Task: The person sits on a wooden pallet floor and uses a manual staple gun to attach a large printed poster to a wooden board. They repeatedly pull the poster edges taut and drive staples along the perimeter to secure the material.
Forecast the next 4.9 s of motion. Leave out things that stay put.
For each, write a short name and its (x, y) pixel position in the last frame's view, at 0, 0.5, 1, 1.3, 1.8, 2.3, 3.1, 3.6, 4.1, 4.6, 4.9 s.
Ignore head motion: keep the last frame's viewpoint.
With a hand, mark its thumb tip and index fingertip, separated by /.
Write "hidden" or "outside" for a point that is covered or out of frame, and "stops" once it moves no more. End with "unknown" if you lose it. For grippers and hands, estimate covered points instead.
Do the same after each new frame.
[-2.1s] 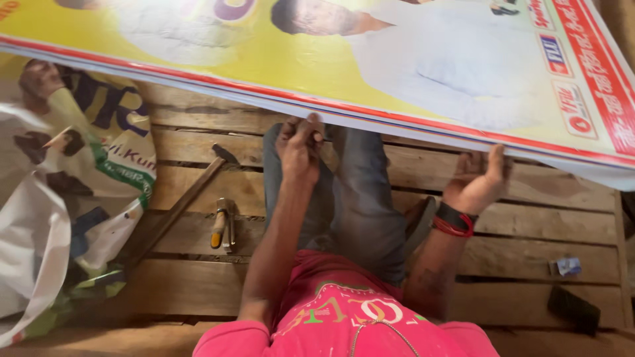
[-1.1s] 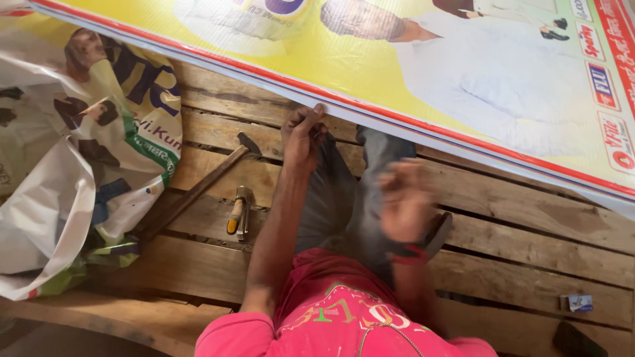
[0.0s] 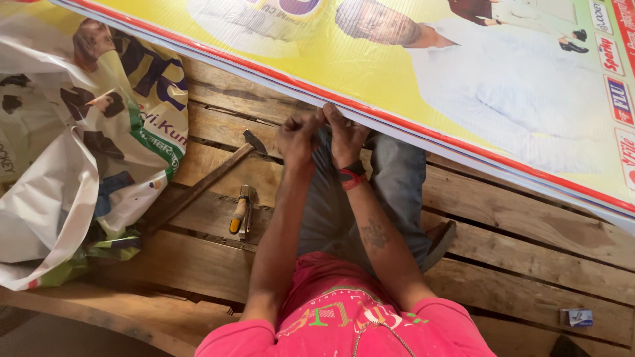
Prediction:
large yellow printed poster board: (407, 55) (401, 56) (399, 52) (400, 53) (402, 49) (401, 51) (401, 49) (403, 52) (415, 76) (418, 91) (418, 90)
metal staple gun: (243, 211) (242, 210) (246, 207) (273, 149) (305, 130) (304, 129) (278, 159) (251, 198) (250, 212) (256, 208) (251, 217)
left hand: (319, 112)/(318, 117) (258, 201)/(240, 208) (257, 211)/(252, 200) (279, 181)/(272, 149) (299, 164)/(300, 127) (311, 147)/(307, 131) (291, 159)/(277, 151) (263, 201)/(258, 193) (265, 211)/(259, 211) (269, 204)/(257, 206) (262, 223)/(254, 219)
right hand: (326, 102)/(336, 90) (323, 104)/(332, 94) (319, 103)/(327, 91) (321, 105)/(331, 90) (322, 103)/(334, 86) (322, 103)/(329, 87) (320, 99)/(329, 89) (321, 103)/(329, 94) (327, 111)/(332, 103) (327, 115)/(335, 113) (325, 115)/(329, 107)

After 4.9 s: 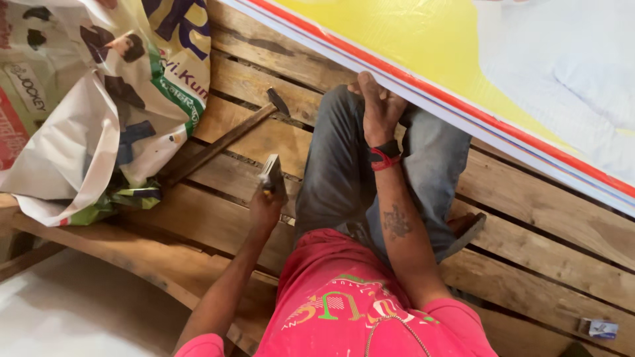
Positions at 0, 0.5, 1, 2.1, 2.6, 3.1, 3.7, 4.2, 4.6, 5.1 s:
large yellow printed poster board: (486, 50) (480, 24) outside outside outside outside outside outside outside outside
metal staple gun: (272, 179) (268, 194) (274, 193) (342, 101) (344, 103) (347, 102) (330, 125) (276, 177) (279, 199) (279, 199)
wooden-handled hammer: (226, 138) (226, 138) (226, 138) (226, 138) (226, 138) (226, 138) (226, 138) (226, 138) (227, 137) (235, 152)
left hand: (283, 186)/(275, 181) (277, 211)/(278, 197) (278, 198)/(279, 182) (350, 112)/(344, 91) (348, 111)/(344, 89) (349, 105)/(342, 91) (344, 100)/(342, 80) (287, 161)/(269, 153) (271, 124)/(253, 108) (264, 108)/(252, 107)
right hand: (365, 73)/(371, 63) (363, 69)/(372, 58) (361, 68)/(369, 57) (366, 58)/(373, 43) (368, 61)/(375, 43) (367, 64)/(373, 46) (363, 60)/(370, 45) (362, 59)/(377, 42) (376, 58)/(393, 44) (481, 5)/(474, 10)

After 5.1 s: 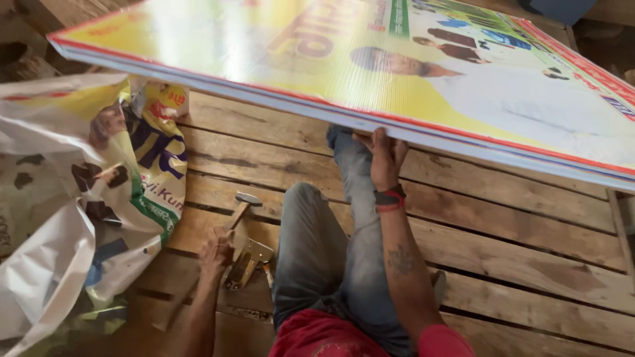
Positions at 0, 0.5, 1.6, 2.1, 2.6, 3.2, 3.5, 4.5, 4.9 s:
large yellow printed poster board: (382, 65) (382, 81) (369, 84) (369, 82) (378, 97) (396, 110) (388, 113) stops
wooden-handled hammer: (212, 256) (309, 191) (316, 201) (258, 210) (219, 266) (237, 279) stops
left hand: (237, 214)/(226, 214) (306, 205)/(302, 187) (313, 210)/(309, 186) (265, 205)/(248, 196) (234, 244)/(206, 252) (355, 191)/(351, 188) (350, 182)/(346, 184) (344, 174)/(342, 180) (341, 177)/(341, 182)
right hand: (380, 125)/(377, 128) (384, 143)/(375, 132) (377, 151)/(370, 150) (360, 149)/(356, 136) (310, 159)/(299, 157) (379, 210)/(371, 197) (368, 201)/(363, 191) (365, 188)/(363, 181) (362, 191)/(361, 185)

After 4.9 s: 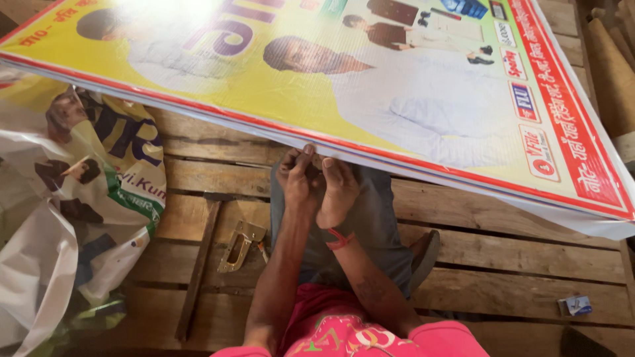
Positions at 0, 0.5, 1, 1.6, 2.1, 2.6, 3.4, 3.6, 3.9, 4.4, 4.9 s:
large yellow printed poster board: (347, 73) (346, 75) (344, 76) (342, 75) (337, 80) (337, 79) (353, 88) (354, 86) (353, 86) (338, 82) (343, 79)
metal staple gun: (242, 247) (242, 247) (242, 247) (242, 247) (242, 247) (242, 247) (242, 247) (245, 244) (237, 246) (217, 249) (277, 181)
left hand: (307, 149)/(308, 154) (314, 152)/(310, 154) (310, 153)/(310, 155) (301, 152)/(302, 153) (216, 247)/(199, 239) (245, 260)/(221, 244) (226, 246)/(208, 242) (265, 256)/(242, 238) (266, 261)/(233, 238) (230, 242)/(209, 200) (269, 214)/(264, 180)
right hand: (329, 160)/(329, 154) (330, 155)/(332, 149) (323, 152)/(326, 148) (315, 149)/(317, 144) (310, 152)/(317, 144) (308, 155)/(316, 145) (322, 154)/(323, 146) (323, 153)/(324, 145) (320, 154)/(322, 146) (311, 153)/(317, 145) (317, 152)/(318, 146)

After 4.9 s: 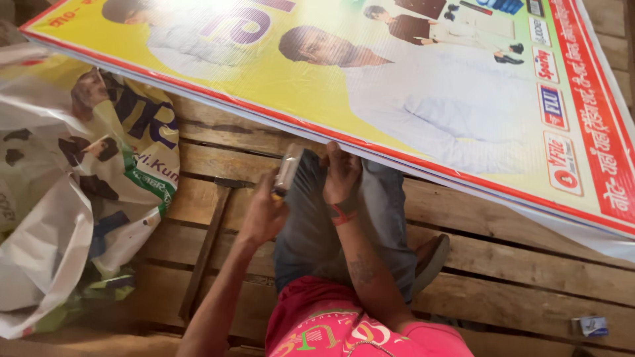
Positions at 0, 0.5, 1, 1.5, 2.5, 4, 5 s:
large yellow printed poster board: (365, 71) (369, 72) (372, 74) (367, 70) (387, 87) (389, 105) (380, 84)
metal staple gun: (288, 172) (314, 165) (315, 167) (300, 173) (294, 199) (290, 206) (292, 198)
left hand: (280, 204)/(278, 170) (321, 192)/(315, 168) (325, 179)/(320, 174) (310, 189)/(307, 173) (287, 207)/(297, 195) (278, 212)/(292, 202) (288, 219)/(293, 192)
right hand: (332, 145)/(333, 139) (338, 145)/(334, 142) (336, 146)/(338, 135) (325, 139)/(329, 137) (418, 180)/(414, 187) (398, 184)/(395, 186) (401, 174)/(413, 167)

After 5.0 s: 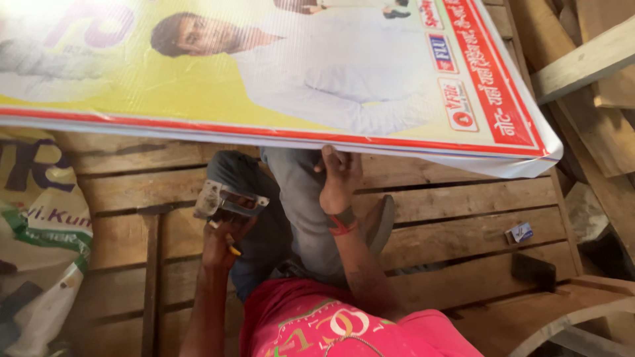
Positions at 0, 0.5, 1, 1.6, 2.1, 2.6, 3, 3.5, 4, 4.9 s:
large yellow printed poster board: (283, 63) (282, 58) (296, 67) (298, 71) (300, 71) (302, 75) (301, 75) (303, 82) (299, 77) (297, 92)
metal staple gun: (229, 204) (204, 199) (251, 189) (270, 184) (268, 184) (262, 180) (264, 185) (264, 187) (261, 183) (239, 221)
left hand: (234, 226)/(232, 197) (221, 229)/(214, 203) (261, 219)/(258, 195) (274, 214)/(266, 181) (272, 216)/(267, 186) (271, 207)/(262, 185) (272, 210)/(262, 188) (274, 199)/(265, 195) (271, 191)/(264, 189) (244, 229)/(245, 212)
right hand: (330, 149)/(340, 140) (317, 140)/(327, 127) (291, 157)/(295, 143) (288, 161)/(297, 147) (289, 157)/(299, 143) (285, 159)/(297, 146) (285, 160)/(297, 148) (284, 163)/(297, 149) (280, 159)/(293, 146) (246, 158)/(252, 144)

